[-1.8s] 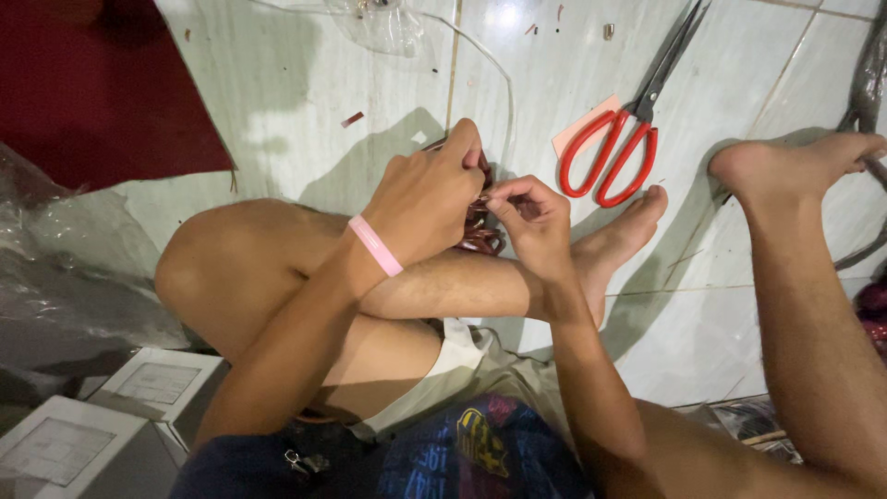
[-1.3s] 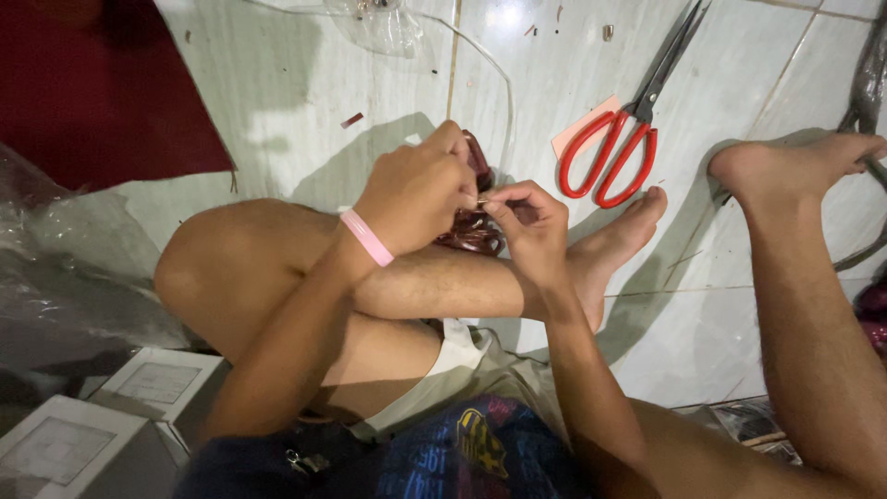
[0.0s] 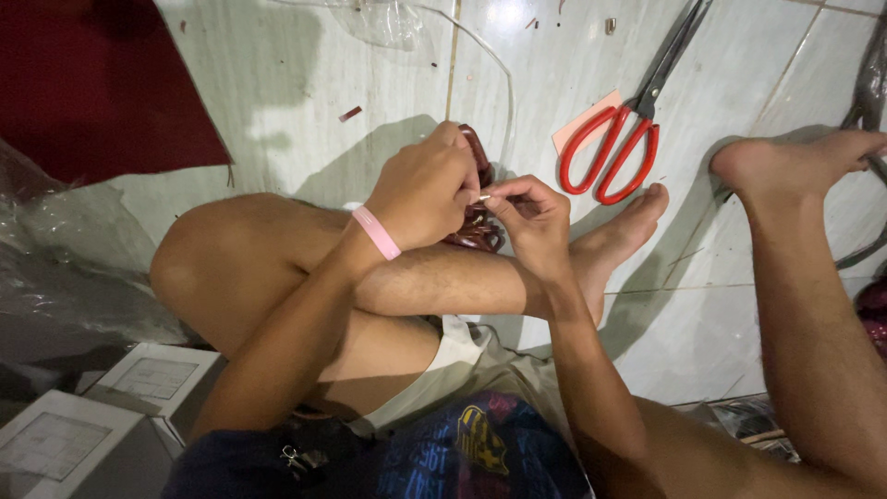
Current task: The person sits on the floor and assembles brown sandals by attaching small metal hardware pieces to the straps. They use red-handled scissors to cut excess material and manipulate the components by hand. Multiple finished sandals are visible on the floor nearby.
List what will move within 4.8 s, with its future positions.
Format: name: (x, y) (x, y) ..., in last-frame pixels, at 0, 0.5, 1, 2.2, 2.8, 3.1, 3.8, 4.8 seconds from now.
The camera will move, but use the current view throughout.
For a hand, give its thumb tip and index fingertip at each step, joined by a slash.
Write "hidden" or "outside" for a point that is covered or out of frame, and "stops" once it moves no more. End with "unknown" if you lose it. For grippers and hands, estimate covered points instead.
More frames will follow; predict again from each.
brown strappy sandal: (475, 211) (473, 207) (479, 205) (471, 196) (465, 201) (464, 201) (463, 204) (458, 199)
left hand: (464, 193)/(461, 197) (463, 188)/(455, 192) (467, 187)/(461, 193) (465, 202)/(454, 192) (468, 198)/(453, 188) (464, 202)/(454, 191) (474, 192)/(474, 176) (431, 208)/(436, 160)
right hand: (490, 199)/(492, 192) (491, 197)/(493, 189) (490, 195)/(495, 187) (495, 197)/(499, 168) (483, 187)/(489, 178) (480, 187)/(482, 178) (590, 170)/(591, 157) (490, 182)/(484, 171)

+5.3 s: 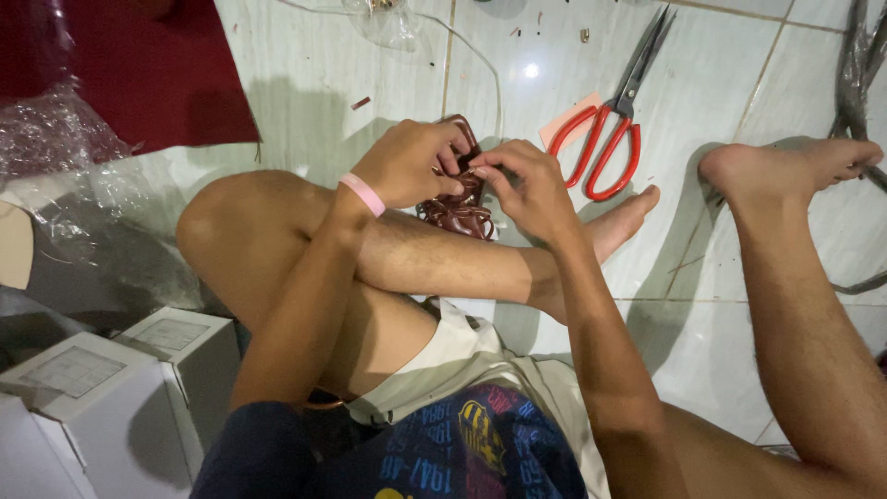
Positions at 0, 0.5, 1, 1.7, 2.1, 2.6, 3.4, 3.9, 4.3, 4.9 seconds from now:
red-handled scissors: (618, 109) (618, 109) (612, 112) (515, 150) (511, 153) (508, 174) (479, 280) (474, 280) (477, 283) (483, 290)
brown strappy sandal: (459, 187) (460, 184) (455, 187) (452, 177) (456, 176) stops
small gold metal piece: (470, 171) (469, 172) (469, 173) (464, 182) (461, 188) (469, 188) stops
left hand: (460, 191)/(461, 155) (454, 184)/(451, 179) (459, 186)/(466, 172) (453, 188)/(467, 183) (451, 181)/(459, 147) (450, 185)/(451, 145) (451, 183)/(454, 145) (450, 182)/(450, 147) stops
right hand: (480, 170)/(477, 159) (576, 163)/(609, 135) (590, 158)/(616, 129) (475, 189)/(507, 170) (470, 203)/(510, 178) (487, 206)/(518, 190) (515, 290)/(469, 333) (526, 292)/(461, 336) (519, 293)/(471, 341) (502, 301)/(491, 349)

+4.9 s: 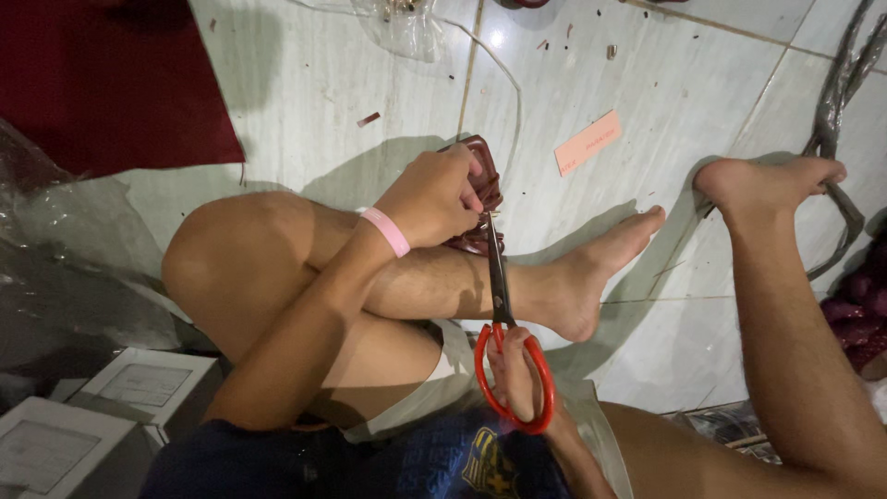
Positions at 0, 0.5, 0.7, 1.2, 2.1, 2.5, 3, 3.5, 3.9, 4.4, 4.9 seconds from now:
red-handled scissors: (503, 320) (535, 338) (543, 349) (535, 334) (522, 316) stops
left hand: (470, 210)/(472, 177) (476, 213)/(482, 181) (476, 216)/(486, 203) (471, 216)/(472, 212) stops
right hand: (518, 326)/(504, 371) (543, 347)/(512, 363) (548, 354)/(507, 351) (537, 341)/(492, 348) (539, 326)/(532, 364) (549, 325)/(528, 364) (541, 322)/(533, 363) (539, 326)/(527, 361) (542, 320)/(524, 360) (544, 324)/(533, 362) (548, 325)/(527, 356)

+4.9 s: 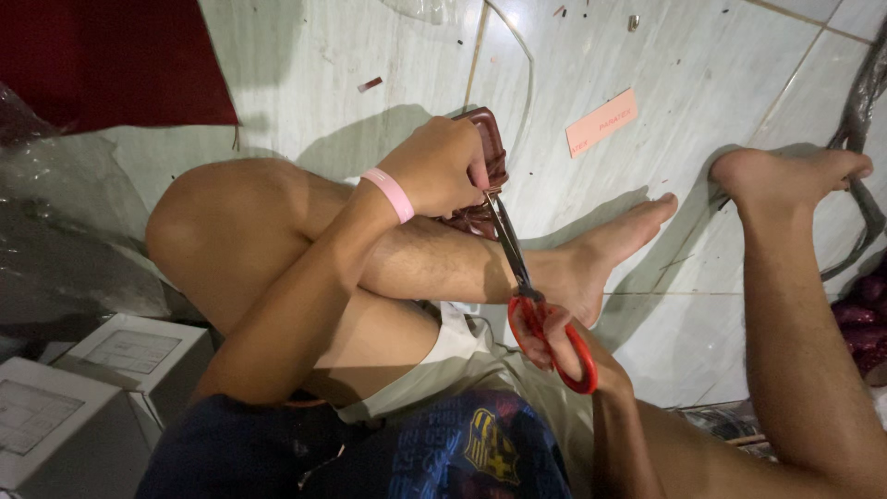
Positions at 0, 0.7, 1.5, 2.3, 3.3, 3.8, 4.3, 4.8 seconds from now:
red-handled scissors: (528, 295) (524, 292) (518, 290) (521, 301) (624, 211) (604, 111) stops
left hand: (474, 191)/(478, 190) (474, 194)/(475, 190) (474, 194)/(473, 186) (474, 193)/(474, 188) (489, 180)/(487, 177) (475, 189)/(466, 161) (482, 170)/(476, 155) (481, 172)/(476, 163)
right hand: (553, 307)/(528, 339) (549, 301)/(525, 338) (520, 301)/(515, 327) (557, 318)/(516, 347) (631, 219)/(588, 239) (584, 146)/(620, 133) (506, 167)/(502, 150) (500, 162)/(500, 157)

